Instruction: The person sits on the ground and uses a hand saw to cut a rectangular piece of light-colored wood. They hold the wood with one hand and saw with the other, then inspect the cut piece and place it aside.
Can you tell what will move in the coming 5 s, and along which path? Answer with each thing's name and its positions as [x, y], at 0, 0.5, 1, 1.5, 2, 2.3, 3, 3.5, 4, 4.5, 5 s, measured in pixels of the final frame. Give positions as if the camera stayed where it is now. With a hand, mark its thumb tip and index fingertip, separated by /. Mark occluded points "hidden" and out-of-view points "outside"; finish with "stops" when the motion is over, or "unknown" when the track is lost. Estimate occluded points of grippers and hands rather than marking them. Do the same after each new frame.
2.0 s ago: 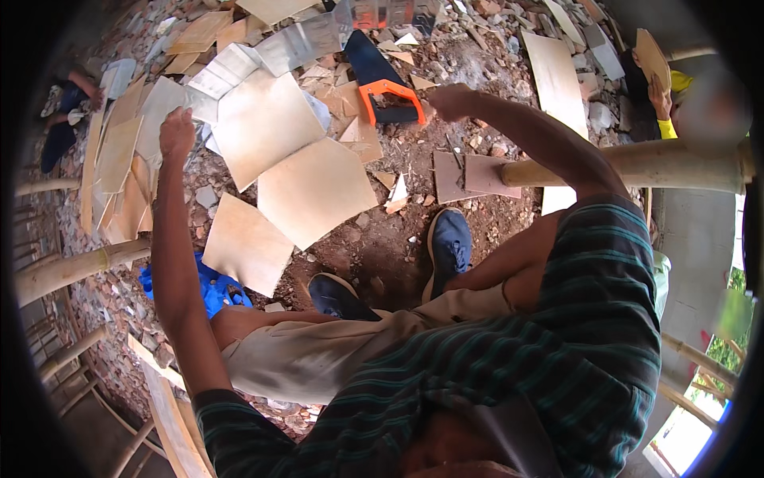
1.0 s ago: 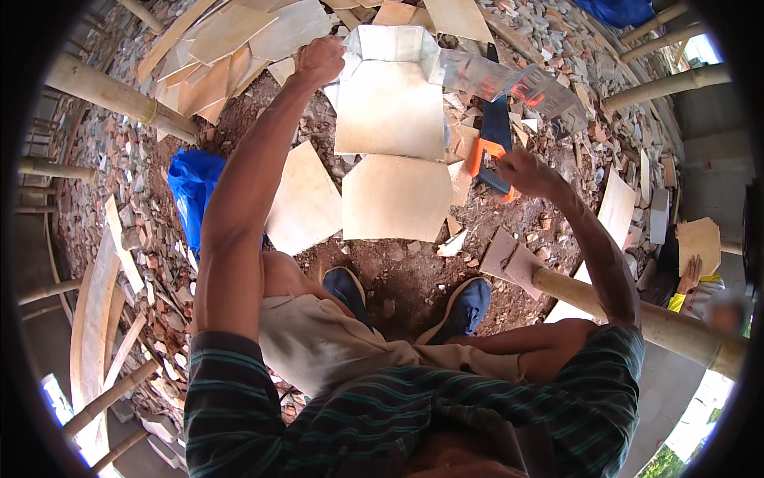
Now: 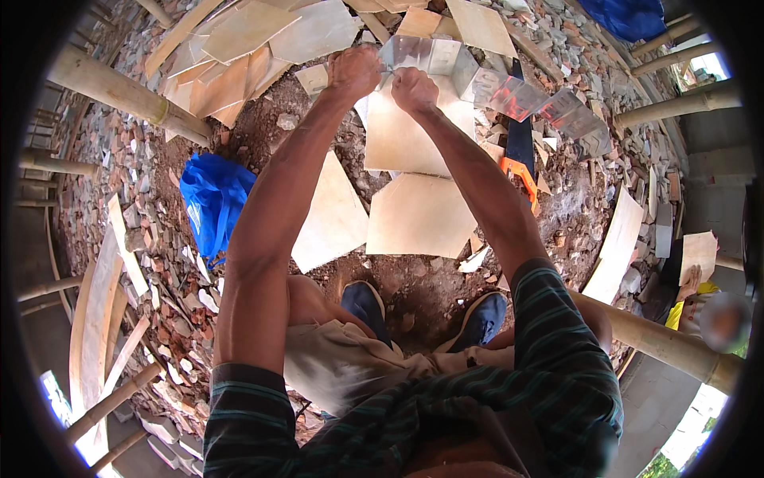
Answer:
right hand: [397, 80]/[396, 81] [391, 86]/[391, 88] [386, 98]/[380, 98] [387, 94]/[381, 96] [395, 95]/[391, 97] [435, 101]/[437, 94] [440, 92]/[444, 95] [443, 93]/[446, 97] [471, 118]/[468, 113] [478, 117]/[468, 104] [480, 111]/[464, 100]

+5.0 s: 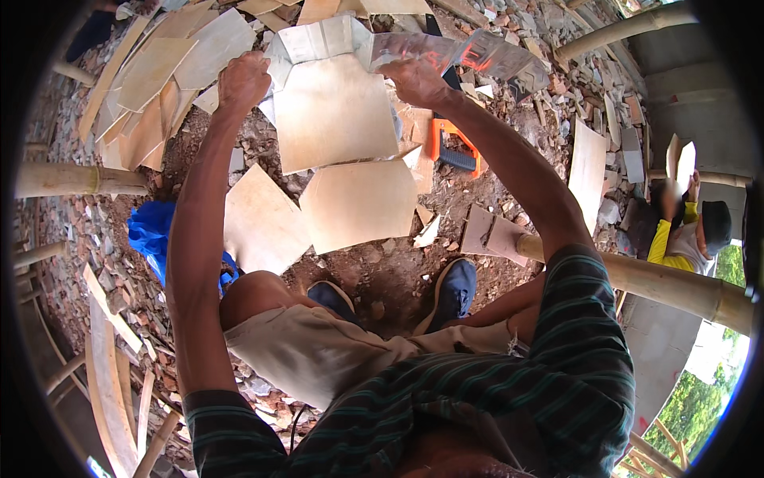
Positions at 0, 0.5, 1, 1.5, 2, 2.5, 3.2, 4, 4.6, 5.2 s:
bent shiny metal strip: [400, 49] [401, 50] [399, 50] [398, 50] [464, 25] [525, 119] [517, 122] stops
hand saw with orange handle: [454, 122] [454, 122] [454, 122] [454, 122] [454, 122] [454, 122] [455, 105] [459, 62] [418, 80] [435, 71]
rectangular light plywood piece: [335, 114] [335, 114] [335, 114] [335, 114] [335, 114] [330, 107] [323, 98] [331, 111] stops
left hand: [268, 61]/[259, 66] [262, 64]/[255, 63] [268, 60]/[261, 60] [265, 58]/[259, 57] outside [283, 94]/[250, 89] [292, 112]/[266, 100] [357, 62]/[349, 52] stops
right hand: [396, 78]/[376, 71] [400, 78]/[378, 73] [471, 113]/[462, 103] [502, 159]/[500, 135] [497, 88]/[518, 68] [535, 146]/[540, 138] [444, 161]/[442, 140] [483, 135]/[485, 130] [431, 164]/[439, 150] [444, 143]/[451, 124]

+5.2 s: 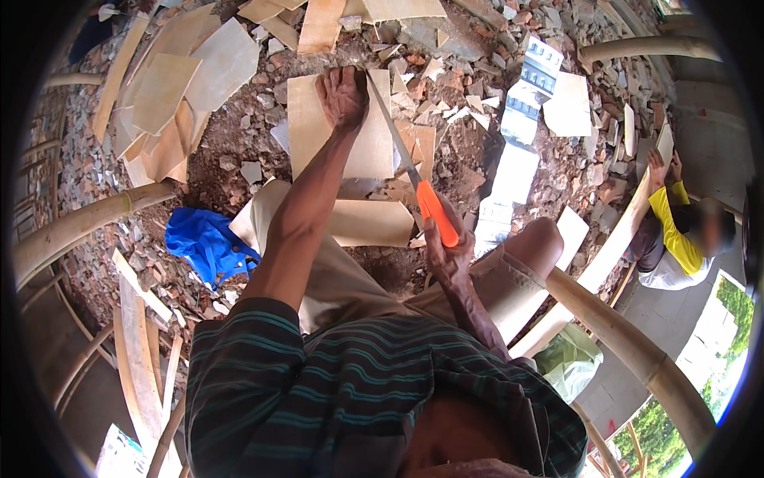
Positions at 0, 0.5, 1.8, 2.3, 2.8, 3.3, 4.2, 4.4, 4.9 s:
hand saw with orange handle: [409, 166] [401, 134] [412, 154] [402, 127] [381, 106] [387, 96] [394, 116] [410, 152] [388, 110]
right hand: [425, 199]/[436, 175] [419, 172]/[429, 150] [429, 182]/[434, 159] [428, 165]/[431, 144] [401, 157]/[409, 140] [412, 151]/[418, 133] [418, 167]/[425, 150] [433, 184]/[437, 162] [412, 159]/[420, 139]

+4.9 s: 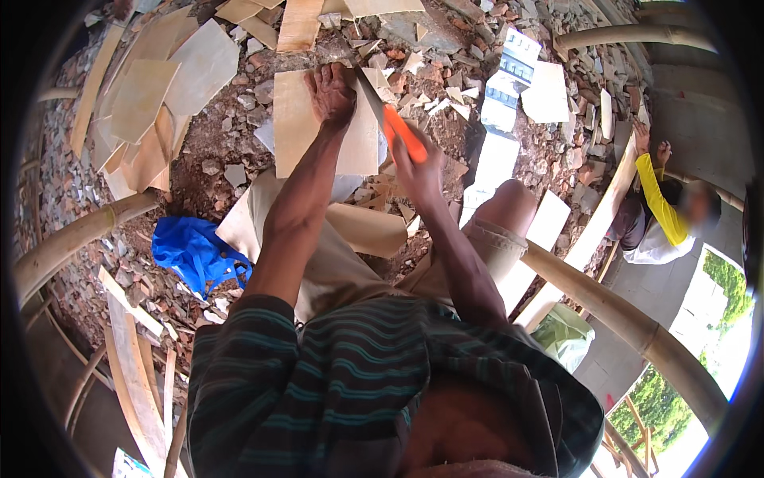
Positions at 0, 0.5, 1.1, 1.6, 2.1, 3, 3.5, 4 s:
hand saw with orange handle: [377, 105] [375, 100] [408, 170] [400, 142] [371, 94] [375, 104] [399, 159] [399, 156]
right hand: [401, 152]/[407, 132] [404, 158]/[411, 142] [431, 200]/[436, 177] [421, 175]/[425, 161] [401, 162]/[405, 146] [403, 164]/[408, 142] [418, 193]/[424, 170] [413, 190]/[418, 168]

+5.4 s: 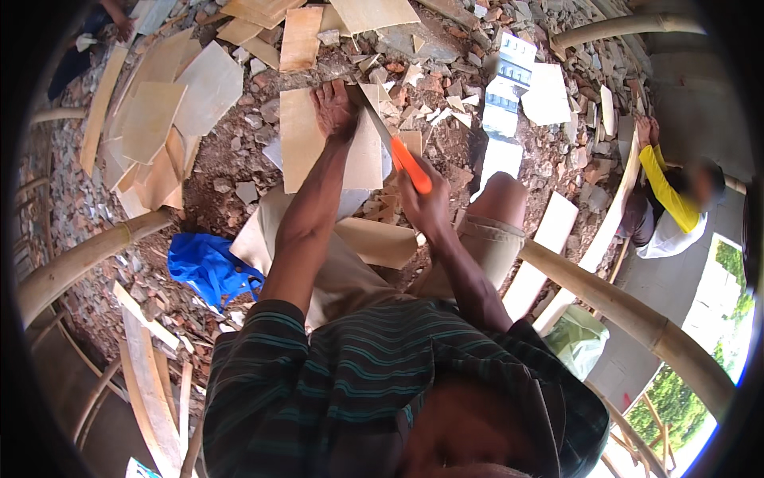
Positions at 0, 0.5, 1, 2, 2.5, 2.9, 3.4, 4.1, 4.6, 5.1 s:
hand saw with orange handle: [386, 134] [397, 170] [392, 154] [430, 176] [424, 183] [436, 182] [400, 168] [404, 184] [402, 173] [380, 127]
rectangular light plywood piece: [332, 137] [332, 138] [331, 137] [333, 125] [327, 123] [345, 135] [349, 139] stops
left hand: [351, 97]/[339, 81] [349, 97]/[343, 80] [349, 97]/[344, 82] [308, 129]/[265, 136] [302, 152]/[277, 146] [299, 115]/[299, 96] [354, 97]/[344, 84] [359, 97]/[346, 90] [353, 103]/[347, 96] [350, 104]/[351, 96]
right hand: [410, 188]/[415, 165] [411, 192]/[415, 167] [407, 187]/[411, 165] [453, 246]/[462, 220] [452, 249]/[459, 223] [452, 249]/[464, 225] [411, 220]/[424, 192] [415, 216]/[426, 192] [416, 208]/[423, 186] [403, 185]/[408, 166]

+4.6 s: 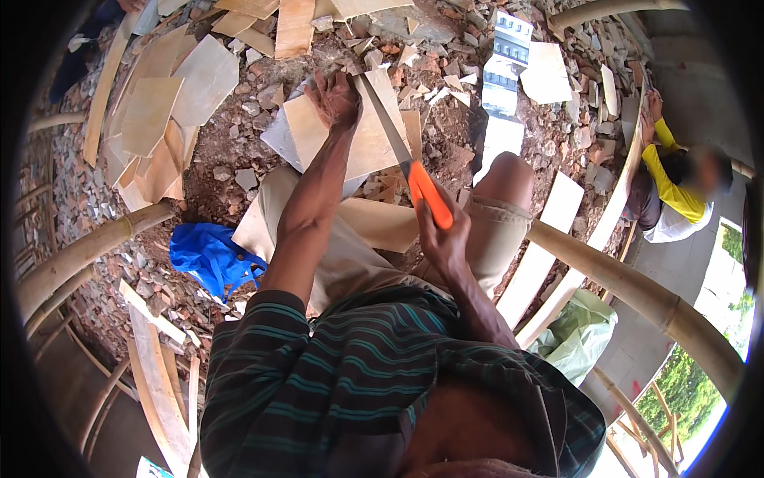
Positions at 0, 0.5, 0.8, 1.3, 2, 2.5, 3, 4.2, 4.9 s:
hand saw with orange handle: [399, 148] [374, 103] [390, 136] [373, 96] [382, 119] [369, 92] [388, 132] [393, 107] [460, 159]
left hand: [349, 87]/[343, 79] [347, 87]/[347, 79] [348, 87]/[346, 78] [347, 86]/[345, 75] [348, 85]/[347, 77] [349, 83]/[349, 74] [348, 86]/[347, 77] [355, 80]/[352, 73] [350, 77]/[325, 65]
right hand: [414, 184]/[421, 161] [399, 160]/[404, 141] [408, 171]/[413, 148] [399, 147]/[401, 132] [401, 152]/[402, 133] [393, 141]/[395, 124] [405, 160]/[408, 137] [413, 152]/[419, 133] [469, 231]/[483, 205]

